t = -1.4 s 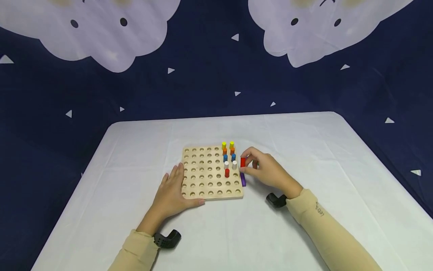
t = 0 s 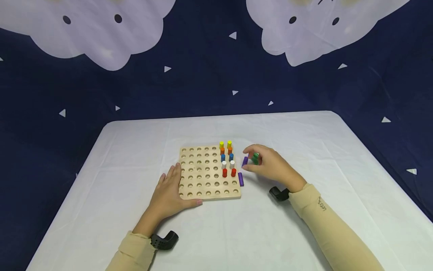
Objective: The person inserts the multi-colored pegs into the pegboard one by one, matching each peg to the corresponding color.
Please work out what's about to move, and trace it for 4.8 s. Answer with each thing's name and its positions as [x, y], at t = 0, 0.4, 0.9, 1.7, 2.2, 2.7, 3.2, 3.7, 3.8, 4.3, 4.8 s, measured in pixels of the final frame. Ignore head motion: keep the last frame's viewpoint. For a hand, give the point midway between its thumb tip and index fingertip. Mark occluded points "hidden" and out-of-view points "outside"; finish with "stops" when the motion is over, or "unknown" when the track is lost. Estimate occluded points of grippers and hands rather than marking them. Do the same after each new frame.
purple peg: [245, 162] [245, 160] [244, 160] [250, 156] [243, 158] [228, 175] [225, 178] [226, 182] stops
right hand: [243, 161] [244, 160] [243, 164] [249, 157] [242, 161] [226, 178] [223, 181] [226, 186] [226, 186] [238, 173] [241, 181]

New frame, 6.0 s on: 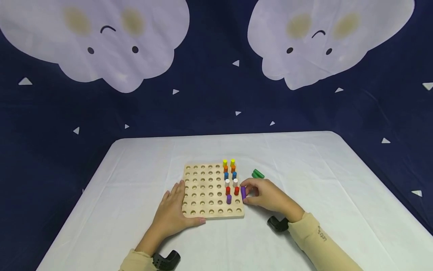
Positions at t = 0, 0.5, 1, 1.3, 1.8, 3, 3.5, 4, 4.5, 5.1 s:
right hand: [242, 196] [243, 196] [242, 195] [243, 194] [239, 199] [247, 190] [253, 181] [250, 180] [251, 178] [248, 184]

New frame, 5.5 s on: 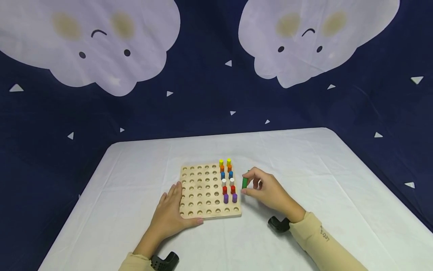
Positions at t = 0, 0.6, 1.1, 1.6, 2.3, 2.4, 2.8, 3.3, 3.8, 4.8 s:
green peg: [245, 183] [234, 195] [227, 205] stops
green peg: [253, 172] [253, 172] [253, 172] [253, 172] [253, 172] [253, 172] [254, 173] [254, 170] [248, 179] [238, 206]
right hand: [243, 185] [232, 199] [226, 209] [227, 213] [249, 176] [251, 175] [252, 177] [251, 171] [246, 179] [237, 210]

